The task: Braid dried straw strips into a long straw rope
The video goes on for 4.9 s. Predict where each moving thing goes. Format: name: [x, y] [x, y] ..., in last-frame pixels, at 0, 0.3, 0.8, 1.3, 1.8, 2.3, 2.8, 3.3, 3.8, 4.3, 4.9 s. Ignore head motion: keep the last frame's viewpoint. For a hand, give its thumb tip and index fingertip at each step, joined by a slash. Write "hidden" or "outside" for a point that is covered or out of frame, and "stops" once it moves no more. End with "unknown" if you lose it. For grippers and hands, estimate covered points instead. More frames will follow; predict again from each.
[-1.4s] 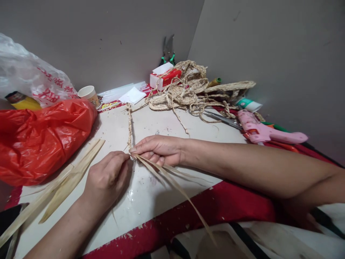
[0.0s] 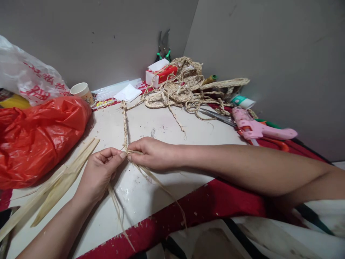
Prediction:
left hand: [126, 154]/[124, 159] [127, 155]/[125, 162] [127, 155]/[125, 163] [127, 156]/[125, 163] [128, 157]/[126, 164] [128, 157]/[129, 166] [129, 155]/[126, 164] [126, 156]/[123, 164] [126, 155]/[124, 163] [129, 158]/[127, 160] [133, 164]/[130, 160]
right hand: [130, 158]/[138, 161] [129, 159]/[137, 162] [131, 158]/[137, 163] [134, 155]/[143, 158] [135, 162]/[142, 161] [128, 161]/[134, 172] [131, 167]/[136, 174] [121, 191]/[143, 193] [131, 165]/[135, 168] [122, 160]/[136, 162] [125, 163]/[140, 167]

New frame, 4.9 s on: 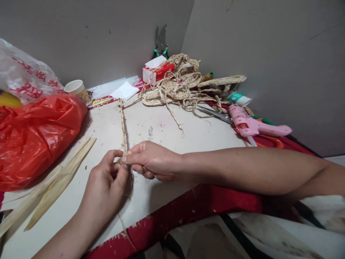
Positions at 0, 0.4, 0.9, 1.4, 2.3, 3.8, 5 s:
dried straw strip: [29, 200] [29, 200] [29, 200] [29, 200] [29, 200] [29, 200] outside
left hand: [130, 164]/[127, 159] [122, 160]/[119, 154] [125, 158]/[127, 165] [126, 156]/[125, 170] [127, 157]/[124, 170] unknown
right hand: [122, 162]/[137, 166] [124, 162]/[132, 164] [129, 162]/[130, 167] [133, 160]/[142, 164] [143, 196]/[157, 199] [127, 156]/[141, 158] [127, 158]/[141, 160]

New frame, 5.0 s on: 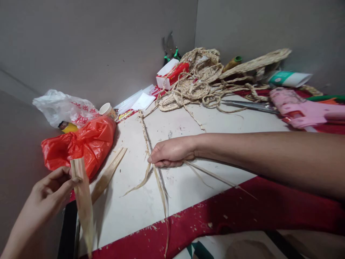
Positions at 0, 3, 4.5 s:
dried straw strip: [84, 201] [157, 209] [139, 204]
left hand: [84, 183]/[78, 178] [140, 175]/[135, 174] [143, 172]/[138, 160]
right hand: [150, 162]/[162, 164] [149, 161]/[158, 165] [144, 159]/[149, 167]

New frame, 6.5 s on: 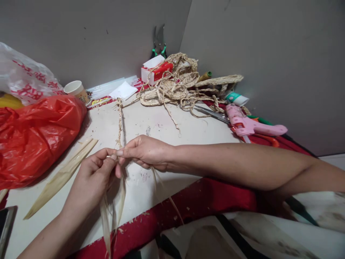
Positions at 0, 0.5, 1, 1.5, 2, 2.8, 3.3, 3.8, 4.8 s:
braided straw rope in progress: [120, 128] [121, 126] [119, 129] [119, 130] [120, 130] [122, 130] [122, 131] [121, 132] [122, 135]
dried straw strip: [105, 212] [110, 242] [148, 187] [160, 176] [158, 183] [158, 180] hidden hidden hidden
left hand: [120, 155]/[121, 166] [127, 168]/[117, 142] [122, 158]/[122, 160] [123, 160]/[124, 167] [123, 158]/[122, 169] [123, 159]/[124, 171] [124, 161]/[120, 175] [126, 161]/[130, 168] [121, 172]/[118, 181]
right hand: [114, 153]/[124, 162] [120, 155]/[131, 158] [118, 158]/[133, 158] [116, 156]/[130, 162] [118, 158]/[129, 165] [130, 160]/[131, 167] [131, 168]/[141, 176] unknown

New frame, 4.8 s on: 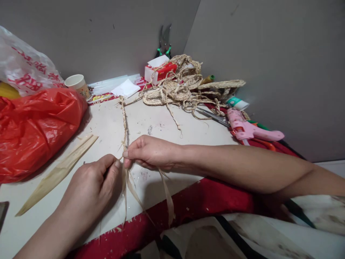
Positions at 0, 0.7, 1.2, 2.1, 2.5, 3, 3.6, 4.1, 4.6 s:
left hand: [123, 169]/[119, 178] [124, 158]/[128, 160] [128, 160]/[129, 170] [130, 162]/[129, 171] [127, 163]/[129, 164] unknown
right hand: [123, 156]/[128, 167] [123, 159]/[127, 166] [134, 162]/[136, 171] [143, 192]/[150, 195] [120, 157]/[133, 168] [123, 161]/[140, 165] [121, 164]/[136, 170] [125, 167]/[131, 172] [130, 167]/[140, 170]

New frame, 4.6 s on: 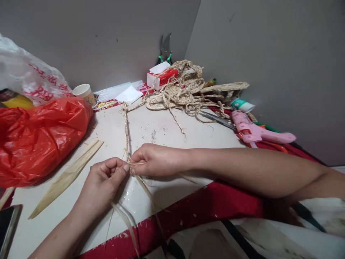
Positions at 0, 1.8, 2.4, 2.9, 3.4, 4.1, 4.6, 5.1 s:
braided straw rope in progress: [127, 135] [102, 157] [116, 143] [121, 139] [124, 139] [123, 137] [122, 139] [119, 142]
dried straw strip: [6, 196] [74, 227] [142, 216] [139, 242] [140, 251] [143, 179] [159, 225] [141, 226]
left hand: [131, 166]/[130, 175] [114, 157]/[118, 149] [120, 169]/[116, 168] [123, 165]/[118, 164] [126, 165]/[120, 166] [123, 166]/[114, 169] [122, 167]/[115, 170] [122, 167]/[118, 170]
right hand: [135, 172]/[145, 174] outside [123, 193]/[125, 188] [118, 201]/[126, 196] [125, 191]/[129, 198] [160, 123]/[163, 132] unknown

